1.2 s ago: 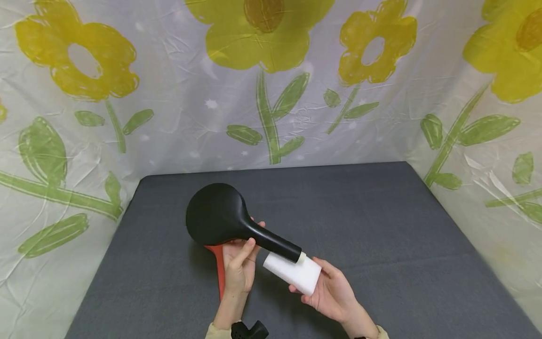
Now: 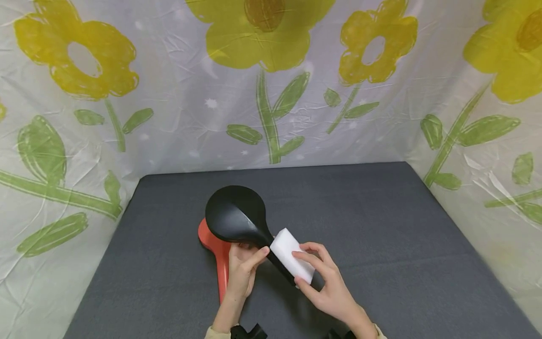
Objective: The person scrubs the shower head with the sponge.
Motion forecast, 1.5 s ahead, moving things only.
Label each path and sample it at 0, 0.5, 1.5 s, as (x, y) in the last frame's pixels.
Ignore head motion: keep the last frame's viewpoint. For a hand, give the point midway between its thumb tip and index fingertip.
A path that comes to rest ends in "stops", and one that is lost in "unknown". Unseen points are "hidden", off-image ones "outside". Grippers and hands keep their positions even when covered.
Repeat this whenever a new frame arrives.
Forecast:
black shower head: (245, 225) (274, 239) (287, 242)
white sponge: (291, 255) (319, 247) (345, 258)
left hand: (256, 240) (274, 251) (284, 252)
right hand: (291, 266) (316, 254) (341, 265)

